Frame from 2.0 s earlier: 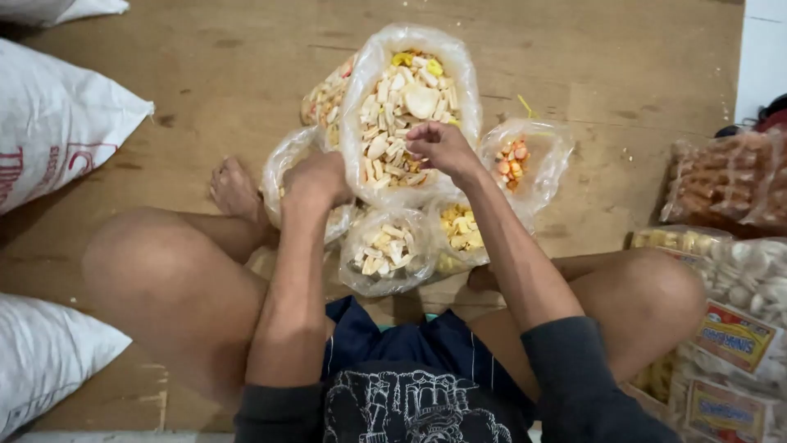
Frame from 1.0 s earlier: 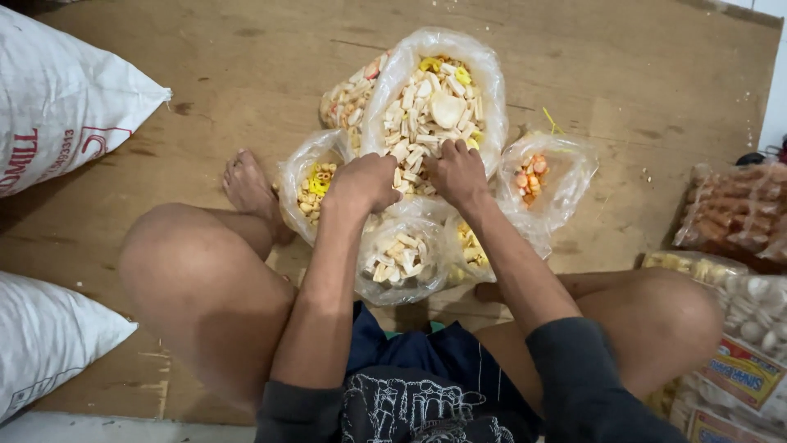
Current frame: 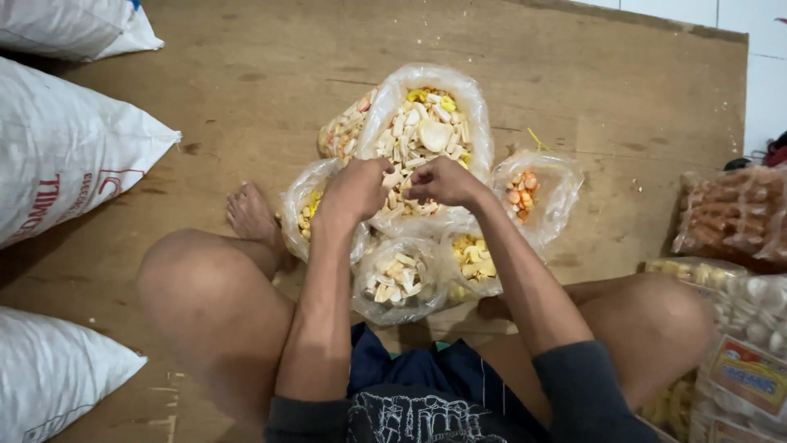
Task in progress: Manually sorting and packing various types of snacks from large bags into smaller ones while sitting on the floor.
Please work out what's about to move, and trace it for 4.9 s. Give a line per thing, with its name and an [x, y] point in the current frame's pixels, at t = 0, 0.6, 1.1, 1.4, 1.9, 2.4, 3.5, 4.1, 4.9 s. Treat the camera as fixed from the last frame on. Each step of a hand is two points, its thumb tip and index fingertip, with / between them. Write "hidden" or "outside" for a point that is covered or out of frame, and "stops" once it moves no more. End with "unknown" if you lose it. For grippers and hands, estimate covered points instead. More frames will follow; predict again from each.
left hand: [383, 193]/[390, 181] [415, 207]/[415, 207] [411, 197]/[424, 197] [403, 201]/[418, 197] [400, 192]/[418, 187] [397, 196]/[416, 190] [405, 206]/[417, 185] [406, 177]/[409, 171] [371, 207]/[372, 192]
right hand: [408, 198]/[412, 195] [450, 233]/[446, 231] [468, 222]/[468, 218] [424, 214]/[419, 209] [402, 209]/[419, 207] [407, 210]/[421, 206] [411, 201]/[418, 201] [409, 161]/[404, 167] [458, 150]/[451, 143]

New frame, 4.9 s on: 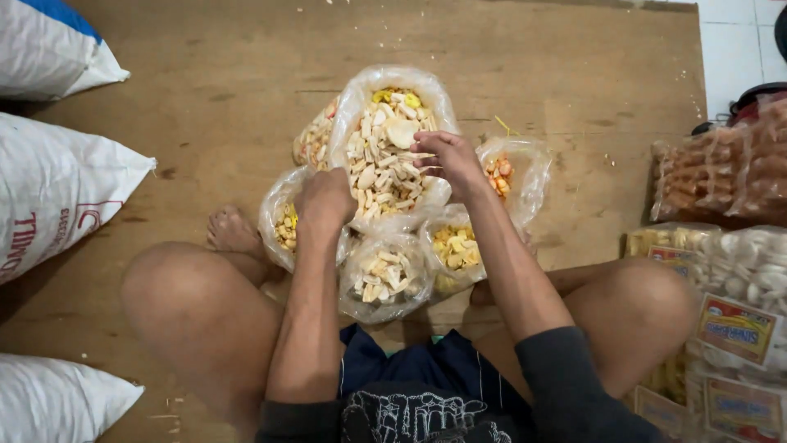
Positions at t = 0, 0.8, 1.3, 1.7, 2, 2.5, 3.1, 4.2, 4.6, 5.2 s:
small yellow snack piece: hidden hidden hidden hidden hidden [390, 179] [391, 185] [475, 175] hidden hidden
left hand: [344, 207]/[344, 193] [362, 210]/[373, 197] [362, 213]/[371, 202] [359, 214]/[368, 199] [357, 209]/[370, 197] [379, 198]/[380, 194] [385, 196]/[380, 201] [442, 203]/[441, 177] [431, 187]/[433, 170] [389, 165]/[393, 153]
right hand: [423, 141]/[415, 136] [409, 191]/[402, 186] [402, 194]/[402, 180] [408, 194]/[404, 189] [407, 187]/[402, 183] [395, 176]/[393, 174] [396, 186]/[393, 177] [481, 179]/[481, 170] [517, 180]/[525, 170] [422, 190]/[416, 179]

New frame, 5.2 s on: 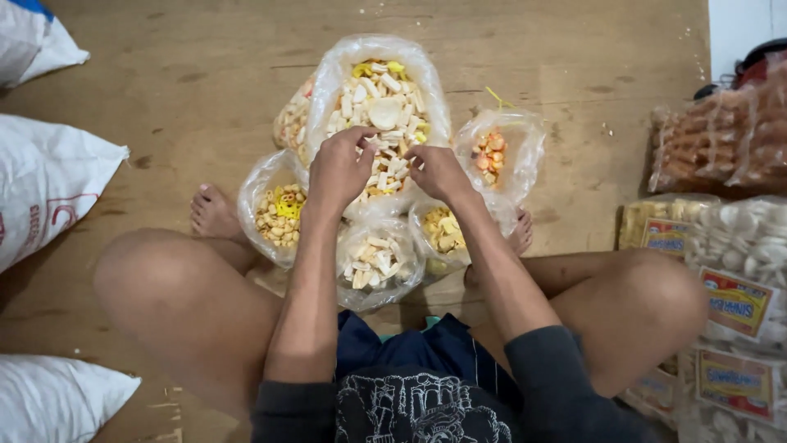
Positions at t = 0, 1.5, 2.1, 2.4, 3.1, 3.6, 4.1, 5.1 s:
pale yellow snack piece: hidden [363, 156] [384, 182] [381, 206] hidden hidden hidden hidden
left hand: [371, 147]/[375, 134] [361, 171]/[364, 151] [378, 196]/[380, 182] [346, 194]/[350, 171] [365, 189]/[367, 167] [362, 187]/[363, 159] [362, 186]/[362, 164] [361, 185]/[361, 165]
right hand: [410, 170]/[404, 158] [371, 156]/[372, 156] [389, 176]/[389, 178] [383, 207]/[394, 205] [431, 178]/[426, 170] [402, 180]/[395, 178] [384, 181]/[382, 174] [379, 178]/[376, 170]

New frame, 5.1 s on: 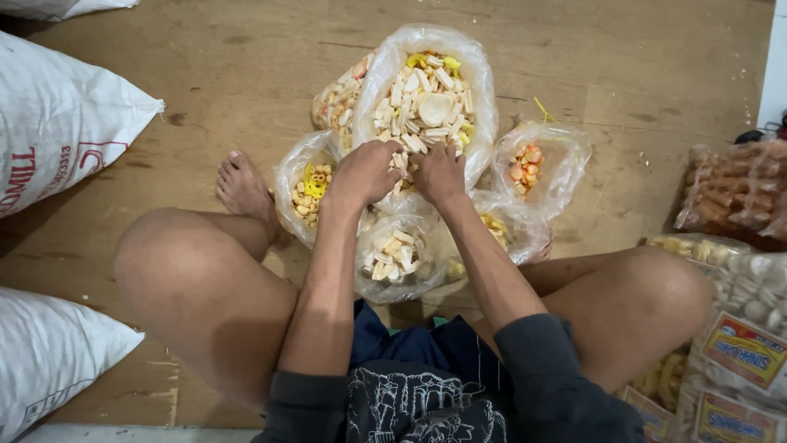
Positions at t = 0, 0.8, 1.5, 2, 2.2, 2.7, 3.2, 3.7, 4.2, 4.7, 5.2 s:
left hand: [401, 179]/[402, 159] [394, 176]/[395, 157] [394, 179]/[395, 160] [391, 178]/[392, 159] [393, 179]/[394, 159] [393, 172]/[390, 166] [359, 188]/[344, 179] [371, 183]/[363, 170] [381, 179]/[381, 162] [419, 187]/[421, 175] [428, 194]/[433, 181]
right hand: [413, 173]/[412, 165] [410, 186]/[411, 177] [411, 184]/[414, 185] [411, 181]/[418, 181] [410, 173]/[426, 166] [393, 158]/[393, 159] [411, 185]/[406, 179] [406, 184]/[412, 174] [402, 187]/[409, 181] [429, 174]/[426, 167] [496, 228]/[492, 220]

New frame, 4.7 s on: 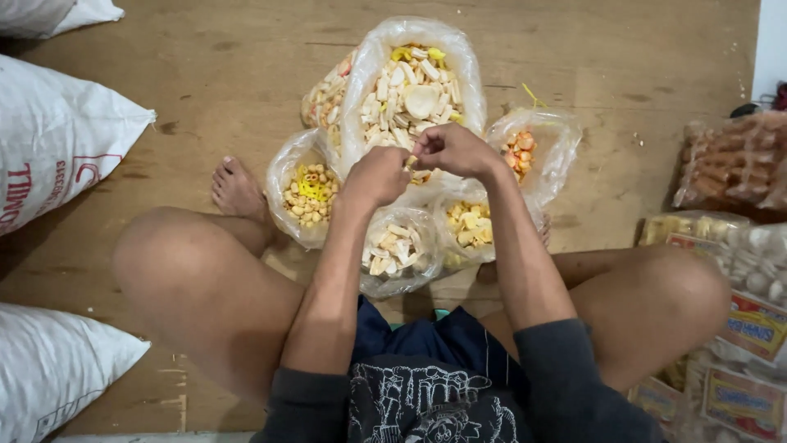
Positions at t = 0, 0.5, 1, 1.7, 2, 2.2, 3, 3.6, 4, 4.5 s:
left hand: [408, 179]/[410, 166] [418, 185]/[423, 172] [417, 188]/[418, 173] [339, 143]/[346, 139] [351, 141]/[360, 134] [357, 158]/[368, 153] [340, 145]/[348, 143] [326, 157]/[344, 143] [348, 149]/[350, 156] [377, 144]/[370, 153]
right hand: [417, 165]/[414, 158] [488, 215]/[485, 207] [472, 180]/[471, 166] [465, 145]/[446, 124] [420, 138]/[397, 116] [392, 151]/[388, 142] [425, 158]/[415, 156] [423, 178]/[396, 164] [422, 166]/[417, 170] [430, 126]/[422, 116]

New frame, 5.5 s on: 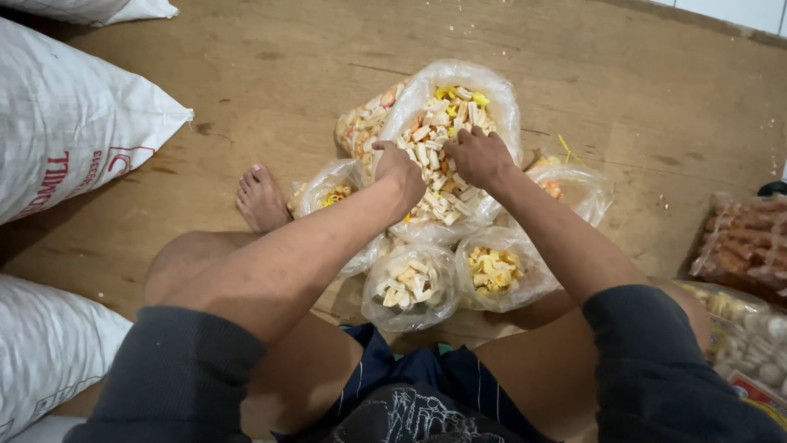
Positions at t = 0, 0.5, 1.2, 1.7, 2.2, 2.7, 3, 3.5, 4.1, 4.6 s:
left hand: [405, 185]/[403, 190] [401, 183]/[400, 190] [430, 181]/[434, 163] [368, 202]/[362, 194] [397, 194]/[399, 194] [402, 190]/[405, 189] [389, 188]/[394, 183] [404, 194]/[404, 188] [418, 177]/[409, 177] [444, 226]/[451, 214]
right hand: [458, 158]/[452, 153] [461, 167]/[459, 163] [434, 175]/[430, 184] [442, 178]/[440, 172] [414, 212]/[416, 204] [413, 210]/[417, 205] [423, 210]/[415, 196] [415, 218]/[410, 205] [405, 215]/[402, 204] [488, 234]/[466, 222]

